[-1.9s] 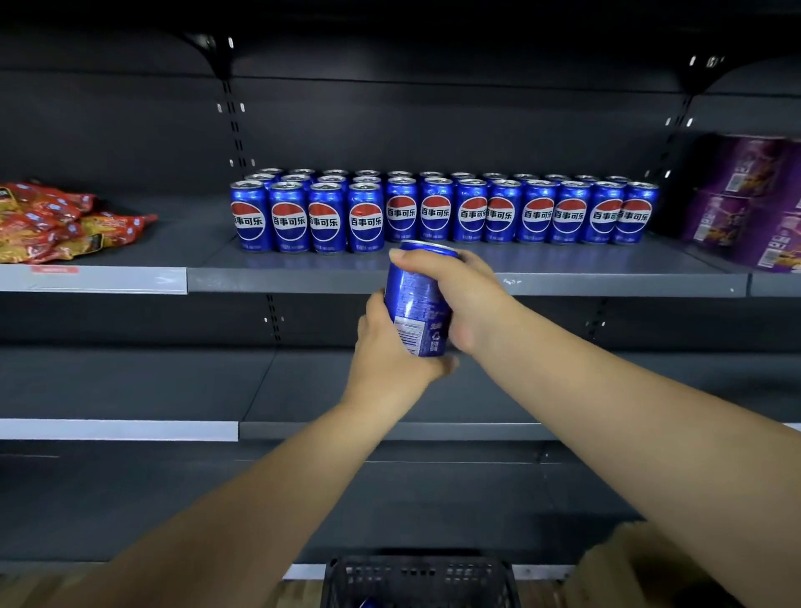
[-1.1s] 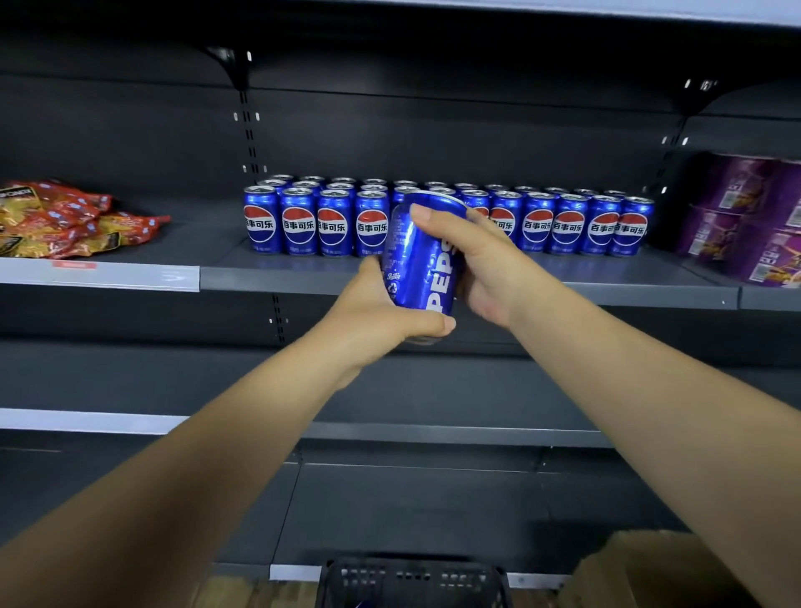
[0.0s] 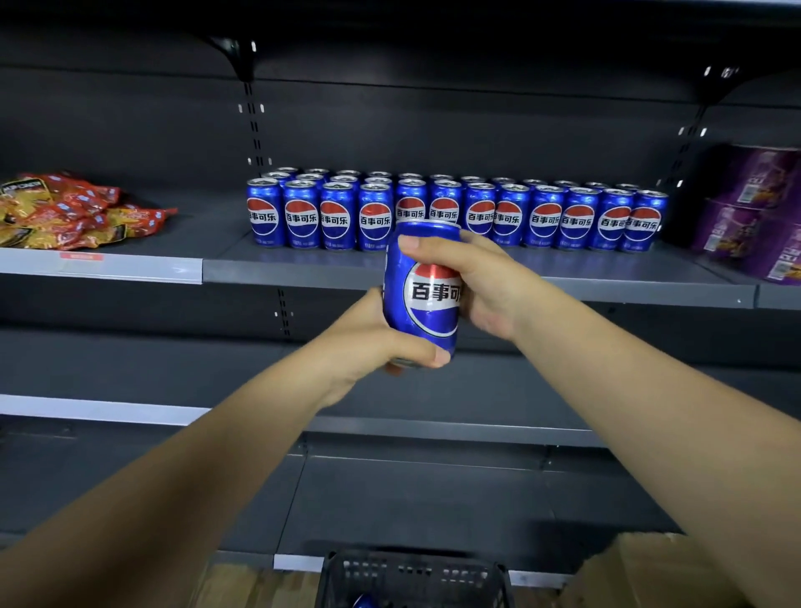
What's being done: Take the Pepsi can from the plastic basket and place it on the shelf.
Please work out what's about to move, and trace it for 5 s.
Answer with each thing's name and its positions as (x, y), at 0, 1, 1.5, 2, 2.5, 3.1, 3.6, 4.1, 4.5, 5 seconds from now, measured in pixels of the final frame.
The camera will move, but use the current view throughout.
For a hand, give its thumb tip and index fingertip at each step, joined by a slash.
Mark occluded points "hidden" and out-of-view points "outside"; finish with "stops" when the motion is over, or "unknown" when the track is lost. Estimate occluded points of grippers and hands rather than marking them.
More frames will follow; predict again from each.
blue Pepsi can: (423, 292) (424, 261) (408, 226) (403, 229) (411, 227) stops
left hand: (449, 364)/(444, 312) (423, 327)/(415, 282) (353, 245)/(361, 238) (358, 250)/(368, 247) (364, 247)/(366, 250) (364, 242)/(366, 244) (359, 245)/(366, 244) (356, 243)/(363, 242) (351, 255)/(366, 259) (375, 333)/(378, 317)
right hand: (394, 247)/(397, 236) (394, 292)/(406, 276) (378, 244)/(405, 232) (378, 246)/(404, 237) (388, 248)/(413, 231) (401, 247)/(427, 239) (401, 248)/(423, 250) (402, 248)/(421, 251) (408, 265)/(410, 263) (432, 340)/(431, 307)

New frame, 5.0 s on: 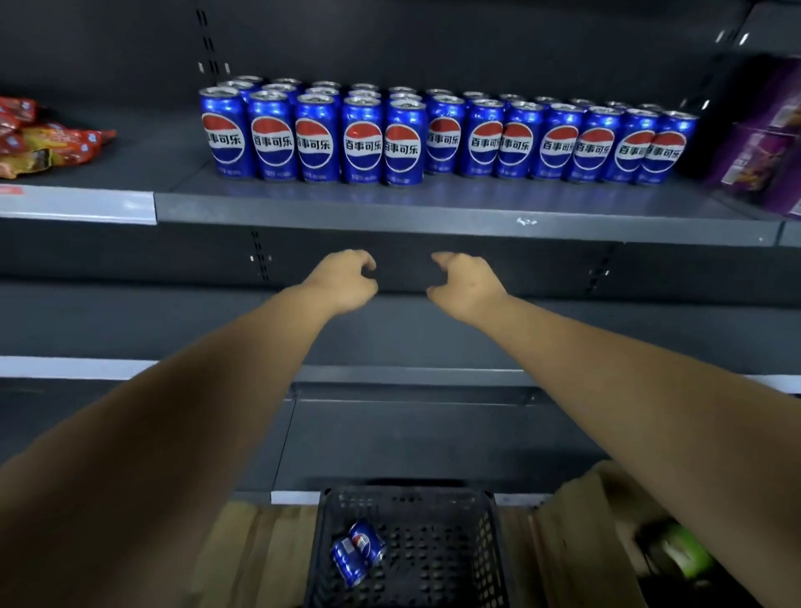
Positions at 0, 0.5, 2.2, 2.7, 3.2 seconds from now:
left hand: (370, 279)/(372, 260) (371, 374)/(374, 360) unknown
right hand: (436, 287)/(433, 248) (430, 389)/(433, 359) outside outside outside

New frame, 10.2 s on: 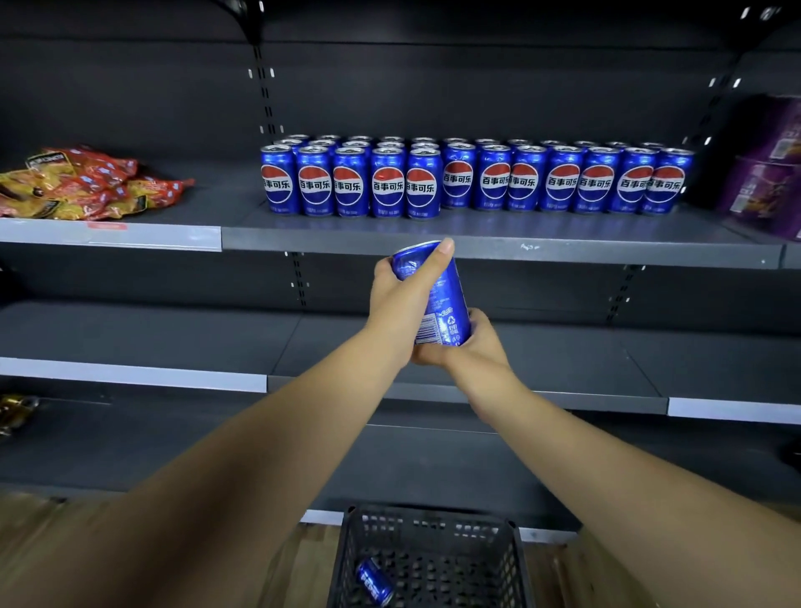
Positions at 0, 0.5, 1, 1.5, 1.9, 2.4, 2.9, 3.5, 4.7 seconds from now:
blue Pepsi can: (433, 296) (419, 304) (420, 304) (421, 288) (436, 294) (432, 288) (456, 293) (511, 317) (436, 247)
left hand: (450, 243)/(424, 262) (430, 248)/(419, 259) (429, 246)/(422, 255) (435, 218)/(415, 237) (444, 217)/(442, 232) (441, 218)/(422, 234) (468, 222)/(461, 237) (495, 226)/(521, 263) (406, 248)/(424, 248)
right hand: (406, 358)/(434, 319) (396, 349)/(424, 309) (393, 358)/(399, 327) (390, 352)/(419, 306) (417, 354)/(406, 316) (398, 345)/(426, 303) (425, 347)/(433, 309) (489, 363)/(492, 327) (414, 279)/(428, 256)

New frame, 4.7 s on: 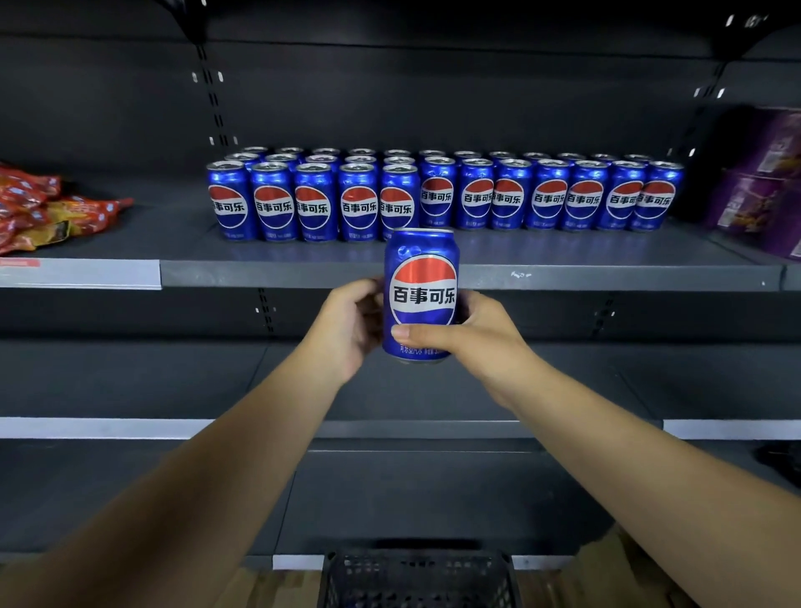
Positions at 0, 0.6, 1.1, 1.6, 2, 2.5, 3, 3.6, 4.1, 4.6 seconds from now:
blue Pepsi can: (421, 295) (473, 217) (451, 231) (446, 219) (450, 211) (445, 210) (445, 210) (445, 210) (445, 210) hidden
left hand: (383, 289)/(405, 288) (423, 229)/(431, 229) (417, 219)/(423, 220) (409, 223)/(418, 221) (410, 227)/(419, 225) (399, 244)/(414, 236) (413, 247)/(429, 241) (383, 324)/(395, 318) (382, 417)/(396, 411) (355, 501)/(369, 498)
right hand: (395, 336)/(410, 302) (448, 240)/(457, 220) (430, 247)/(447, 223) (428, 238)/(455, 216) (453, 238)/(465, 224) (462, 239)/(463, 228) (448, 264)/(448, 235) (426, 340)/(421, 312) (437, 418)/(431, 401) (412, 484)/(414, 468)

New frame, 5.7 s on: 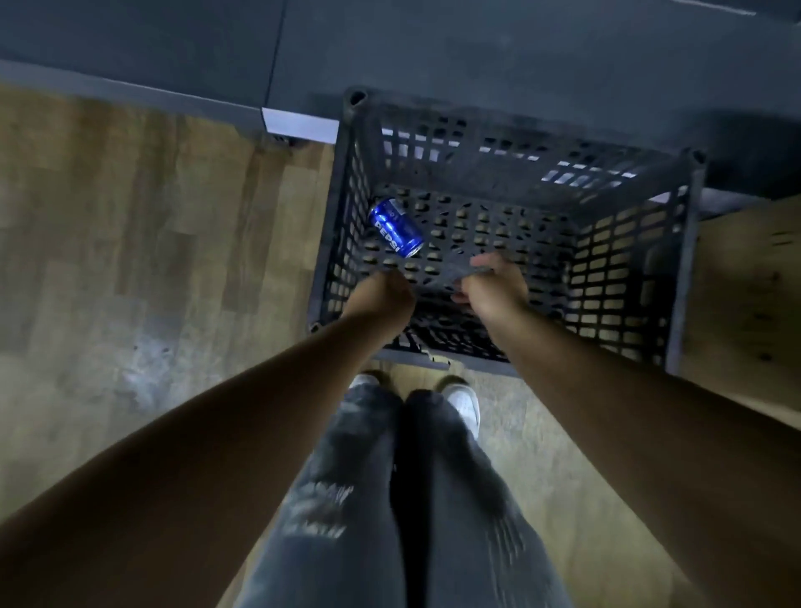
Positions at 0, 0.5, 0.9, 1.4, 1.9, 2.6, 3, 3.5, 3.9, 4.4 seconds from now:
blue Pepsi can: (397, 227) (397, 227) (405, 220) (411, 228) (416, 232) (446, 249) outside hidden hidden hidden
left hand: (398, 284)/(406, 299) (398, 248)/(395, 244) (426, 233)/(421, 233) (406, 201)/(408, 199) (397, 202)/(401, 207) (382, 244)/(388, 244) (390, 126)/(388, 161) unknown
right hand: (467, 284)/(465, 262) (429, 277)/(430, 277) (420, 244)/(431, 228) (400, 249)/(424, 226) (412, 247)/(433, 223) (440, 271)/(460, 216) (587, 155)/outside unknown

